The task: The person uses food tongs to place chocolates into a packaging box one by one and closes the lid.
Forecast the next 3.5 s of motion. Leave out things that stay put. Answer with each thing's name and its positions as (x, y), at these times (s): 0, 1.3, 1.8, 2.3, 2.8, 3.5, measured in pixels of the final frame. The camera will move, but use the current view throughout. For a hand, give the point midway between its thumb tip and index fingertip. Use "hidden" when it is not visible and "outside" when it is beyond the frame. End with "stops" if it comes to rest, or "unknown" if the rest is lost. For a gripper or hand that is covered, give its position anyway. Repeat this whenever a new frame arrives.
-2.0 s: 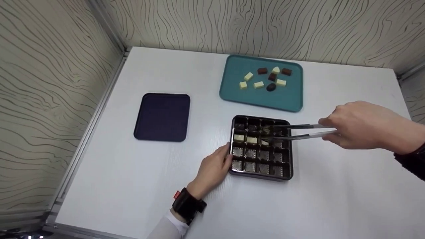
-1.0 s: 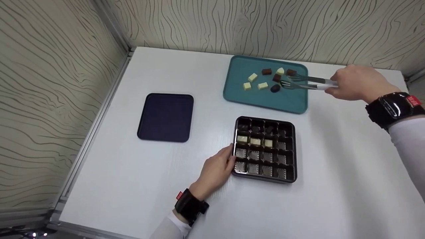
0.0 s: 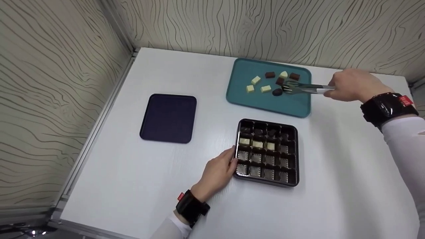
metal food tongs: (312, 88) (323, 145) (321, 144) (325, 142) (339, 102) (324, 77)
white chocolate block: (290, 86) (287, 142) (288, 145) (285, 148) stops
right hand: (336, 102) (362, 161) (361, 157) (362, 154) (370, 120) (349, 91)

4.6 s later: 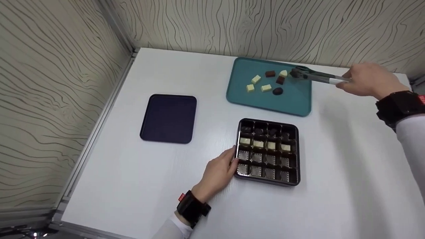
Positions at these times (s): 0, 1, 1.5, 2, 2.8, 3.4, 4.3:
metal food tongs: (322, 77) (284, 145) (278, 149) (276, 150) (274, 149) (305, 98) (290, 90)
brown rectangular chocolate: (296, 73) (248, 140) (245, 150) (244, 153) stops
right hand: (347, 91) (316, 159) (309, 161) (309, 162) (307, 159) (335, 115) (316, 102)

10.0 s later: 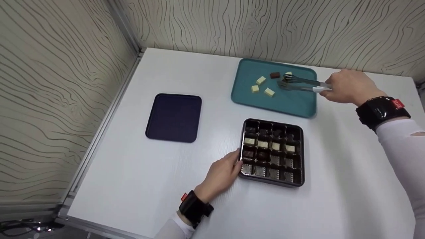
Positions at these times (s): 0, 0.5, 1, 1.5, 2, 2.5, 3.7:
metal food tongs: (308, 85) (305, 86) (326, 121) (320, 158) (316, 156) (323, 136) (295, 77)
brown square chocolate: (284, 82) (282, 84) (284, 117) (279, 154) (277, 157) stops
right hand: (333, 99) (330, 99) (354, 135) (357, 173) (351, 171) (357, 152) (318, 89)

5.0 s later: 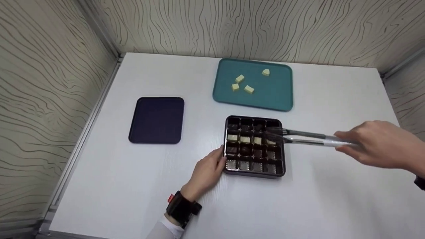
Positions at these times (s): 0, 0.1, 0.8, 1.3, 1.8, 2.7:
metal food tongs: (311, 138) (313, 149) (309, 152) (310, 144) (290, 97) (268, 91)
brown rectangular chocolate: (270, 135) (271, 145) (273, 152) stops
right hand: (342, 152) (350, 164) (347, 165) (345, 156) (316, 112) (293, 105)

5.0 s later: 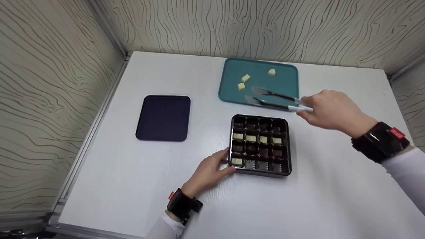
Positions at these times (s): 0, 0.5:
metal food tongs: (280, 102) (263, 90)
right hand: (304, 117) (288, 106)

